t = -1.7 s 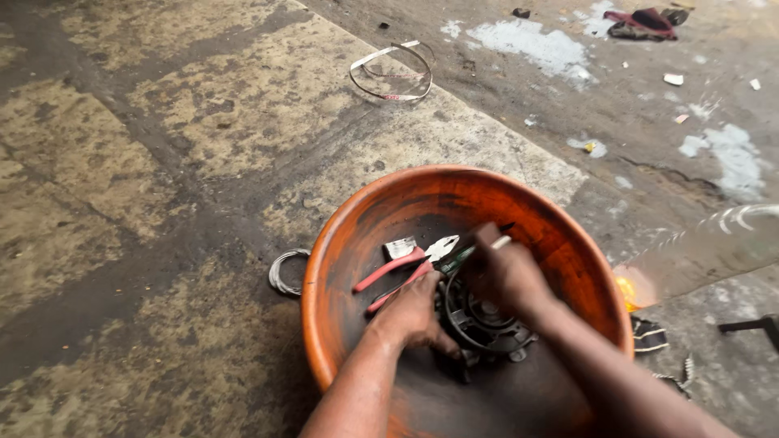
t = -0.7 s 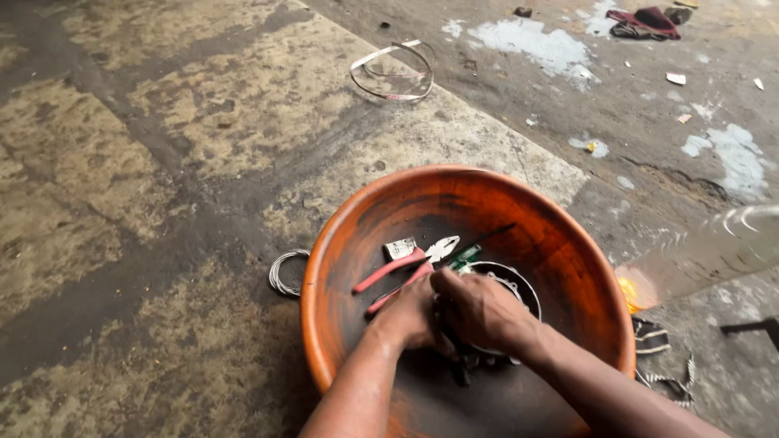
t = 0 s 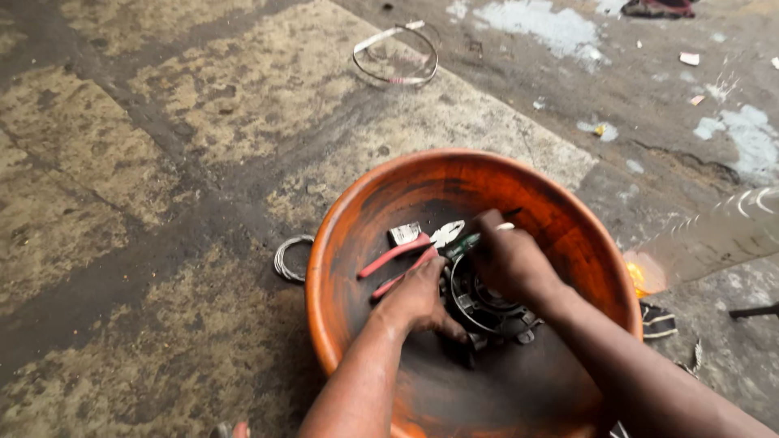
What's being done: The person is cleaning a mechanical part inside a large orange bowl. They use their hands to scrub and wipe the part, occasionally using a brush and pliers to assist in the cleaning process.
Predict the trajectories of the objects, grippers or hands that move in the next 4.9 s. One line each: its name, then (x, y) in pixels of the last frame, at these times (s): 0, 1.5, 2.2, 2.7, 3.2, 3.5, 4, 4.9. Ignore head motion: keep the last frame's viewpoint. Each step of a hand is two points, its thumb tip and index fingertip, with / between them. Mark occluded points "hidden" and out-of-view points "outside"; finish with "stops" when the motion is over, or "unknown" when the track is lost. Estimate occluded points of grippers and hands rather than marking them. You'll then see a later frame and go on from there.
round dark metal mechanical housing: (492, 296) (491, 315) (495, 311) (492, 310) (491, 310) (492, 311) (490, 310) (487, 318)
small dark scrubbing rag: (480, 258) (480, 263) (447, 298) (461, 291) (477, 263) (475, 262) (454, 285) (465, 280)
left hand: (464, 338)/(457, 267) (462, 342)/(445, 271) (473, 354)/(467, 295) (471, 347)/(453, 284) (477, 344)/(444, 279) (477, 347)/(445, 282) (484, 359)/(474, 295) (484, 365)/(456, 288)
right hand: (470, 253)/(476, 236) (472, 252)/(469, 240) (459, 290)/(452, 283) (476, 272)/(462, 260) (468, 258)/(462, 249) (465, 264)/(457, 257) (459, 284)/(456, 277) (459, 275)/(457, 270)

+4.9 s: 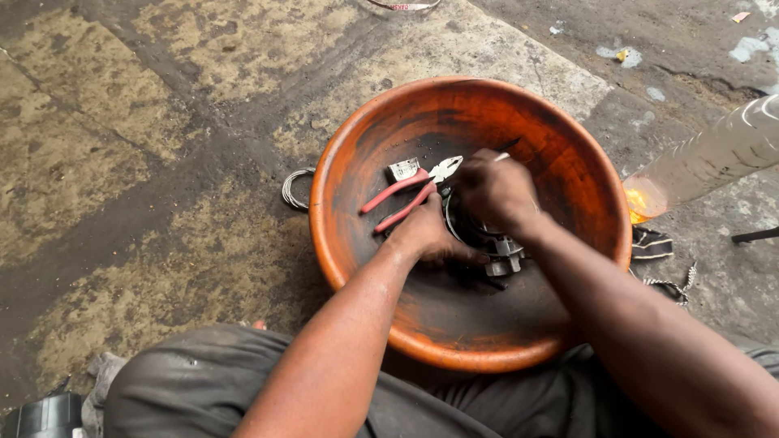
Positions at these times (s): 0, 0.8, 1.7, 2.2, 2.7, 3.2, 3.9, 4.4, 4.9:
round dark metal mechanical housing: (486, 224) (492, 216) stops
small dark scrubbing rag: (466, 190) (452, 203) (453, 198) (469, 190) (498, 172) (466, 182) (486, 171) (468, 180) (448, 197)
left hand: (481, 264)/(458, 200) (483, 263)/(475, 215) (487, 259)/(469, 202) (486, 252)/(444, 196) (489, 255)/(442, 197) (486, 254)/(436, 188) (486, 251)/(439, 189) (486, 248)/(453, 185) (486, 264)/(477, 193)
right hand: (461, 185)/(459, 181) (456, 191)/(449, 185) (463, 196)/(452, 187) (464, 187)/(459, 183) (484, 176)/(480, 167) (468, 182)/(462, 174) (468, 176)/(464, 172) (469, 169)/(464, 162) (451, 181)/(447, 175)

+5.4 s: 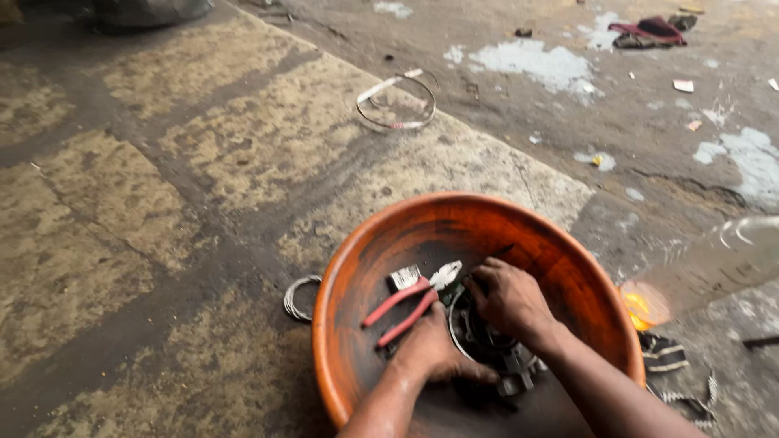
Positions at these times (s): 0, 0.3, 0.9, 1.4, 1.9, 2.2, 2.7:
round dark metal mechanical housing: (492, 331) (493, 334) (495, 333) (497, 329) (500, 336) (510, 332) (503, 326)
small dark scrubbing rag: (476, 290) (483, 291) (474, 295) (487, 284) (467, 303) (460, 304) (531, 287)
left hand: (491, 380)/(443, 299) (489, 384)/(437, 308) (490, 382)/(440, 311) (493, 383)/(436, 312) (511, 392)/(472, 316) (522, 390)/(474, 332) (493, 386)/(447, 282)
right hand: (468, 283)/(470, 280) (467, 296)/(466, 289) (467, 301)/(462, 294) (476, 287)/(468, 276) (466, 301)/(461, 290) (460, 309)/(455, 302) (520, 296)/(524, 289)

